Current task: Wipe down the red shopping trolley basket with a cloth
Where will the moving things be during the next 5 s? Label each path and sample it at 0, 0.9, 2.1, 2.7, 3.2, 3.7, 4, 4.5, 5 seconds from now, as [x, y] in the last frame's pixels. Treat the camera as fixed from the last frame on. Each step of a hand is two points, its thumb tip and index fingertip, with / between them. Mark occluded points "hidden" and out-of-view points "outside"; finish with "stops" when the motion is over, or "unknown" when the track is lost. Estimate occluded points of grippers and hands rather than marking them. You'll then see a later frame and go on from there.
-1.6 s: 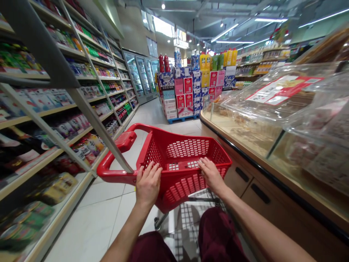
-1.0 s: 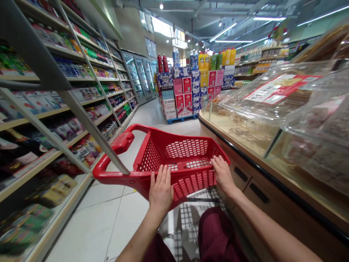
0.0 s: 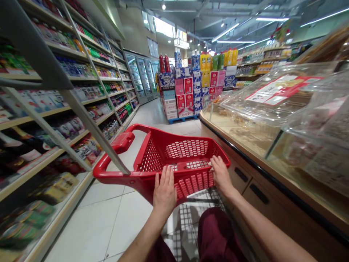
small off-white cloth: [211, 164] [188, 169] [137, 170] [134, 179] [148, 192] [168, 178] [176, 175] [192, 180] [203, 168]
left hand: [175, 186]/[172, 169] [175, 188]/[173, 170] [125, 181]/[124, 166] [117, 188]/[124, 170] [116, 190]/[123, 170] [140, 197]/[138, 180] [156, 186]/[158, 170] [169, 182]/[169, 165] [169, 182]/[169, 165]
right hand: [217, 168]/[212, 158] [199, 174]/[191, 164] [142, 177]/[136, 165] [137, 198]/[128, 195] [147, 204]/[141, 201] [168, 195]/[161, 192] [180, 190]/[172, 186] [193, 187]/[186, 183] [208, 179]/[200, 173]

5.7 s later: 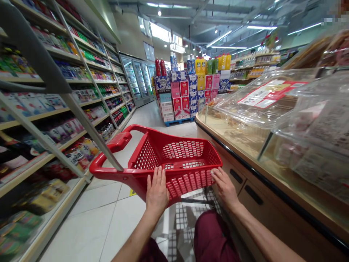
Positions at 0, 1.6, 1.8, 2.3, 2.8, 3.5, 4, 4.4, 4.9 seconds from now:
small off-white cloth: [214, 175] [195, 167] [198, 165] [192, 170] [203, 171] [201, 174] [185, 176] [190, 177] [219, 171]
left hand: [165, 187]/[164, 170] [163, 175]/[167, 161] [155, 177]/[154, 163] [155, 186]/[155, 170] [154, 197]/[155, 178] [163, 199]/[160, 179] [162, 200]/[159, 179] [168, 199]/[164, 180] [175, 201]/[171, 180]
right hand: [218, 183]/[210, 175] [201, 170]/[195, 164] [202, 170]/[195, 163] [204, 174]/[197, 166] [201, 178]/[193, 170] [199, 180]/[191, 171] [196, 181]/[187, 172] [200, 181]/[191, 172] [218, 176]/[211, 167]

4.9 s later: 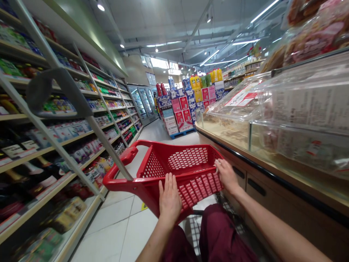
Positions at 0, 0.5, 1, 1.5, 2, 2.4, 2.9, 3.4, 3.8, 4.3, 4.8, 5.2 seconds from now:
small off-white cloth: [217, 166] [207, 168] [193, 175] [194, 173] [220, 165] [215, 166] [207, 170] [198, 176] [193, 179] [191, 175] [203, 171] [186, 178]
right hand: [217, 171]/[210, 164] [212, 173]/[205, 164] [206, 176]/[196, 169] [193, 177]/[189, 175] [220, 171]/[212, 164] [215, 173]/[206, 165] [214, 174]/[205, 166] [211, 176]/[200, 169] [206, 177]/[195, 170] [203, 178]/[192, 169] [209, 174]/[200, 167] [197, 179]/[186, 172]

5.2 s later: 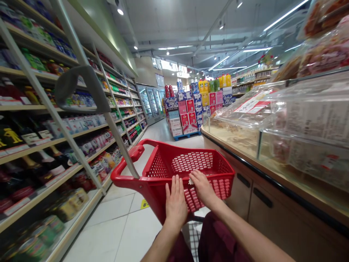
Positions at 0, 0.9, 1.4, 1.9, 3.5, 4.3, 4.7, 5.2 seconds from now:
small off-white cloth: [191, 180] [196, 180] [128, 133] [146, 169] [187, 177] [226, 170] [222, 169] [221, 168]
left hand: [183, 198]/[181, 179] [192, 179]/[195, 174] [122, 141]/[129, 135] [141, 172]/[149, 167] [204, 187]/[205, 186] [171, 179]/[168, 183] [172, 179]/[169, 181] [171, 178]/[168, 180]
right hand: [203, 182]/[192, 174] [195, 178]/[195, 166] [195, 183]/[192, 174] [199, 182]/[196, 175] [182, 183]/[187, 161] [223, 173]/[219, 166] stops

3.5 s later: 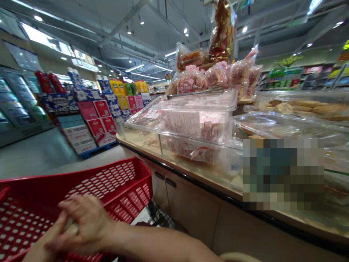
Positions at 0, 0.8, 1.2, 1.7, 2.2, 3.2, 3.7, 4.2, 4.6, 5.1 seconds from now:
small off-white cloth: [71, 227] [140, 180] [137, 181] [137, 180] [119, 188] [123, 180] [117, 192] [137, 183] [125, 191] [132, 189]
left hand: [105, 222]/[111, 216] [31, 254]/outside [36, 251]/[32, 257] [35, 250]/[29, 257] [28, 250]/[23, 257] [16, 253]/[12, 257] [12, 257]/[11, 261] [12, 256]/outside [12, 258]/outside [16, 253]/[14, 260]
right hand: [57, 245]/[69, 201] [138, 185]/[133, 179] [140, 186]/[135, 183] [141, 186]/[136, 181] [116, 199]/[103, 199] [122, 189]/[113, 190] [124, 189]/[120, 186] [144, 175]/[140, 181] [128, 198]/[121, 189] [138, 171]/[135, 178]

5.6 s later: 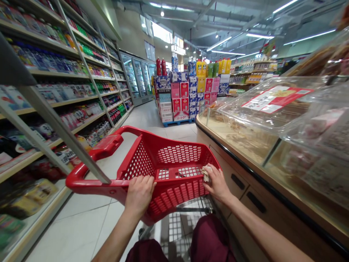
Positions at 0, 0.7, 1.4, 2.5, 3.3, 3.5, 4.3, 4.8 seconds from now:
small off-white cloth: [206, 175] [218, 169] [198, 173] [181, 172] [187, 176] [149, 179] [163, 179] [162, 179]
left hand: [156, 181]/[153, 184] [155, 180]/[153, 181] [156, 179]/[154, 179] [157, 177]/[155, 176] [183, 176]/[187, 169] [142, 177]/[150, 170] [156, 178]/[162, 171] [156, 180]/[163, 171]
right hand: [208, 181]/[204, 168] [218, 175]/[210, 164] [206, 175]/[197, 166] [192, 177]/[183, 167] [193, 180]/[192, 164] [194, 181]/[192, 167] [194, 179]/[188, 168] [195, 181]/[189, 171]

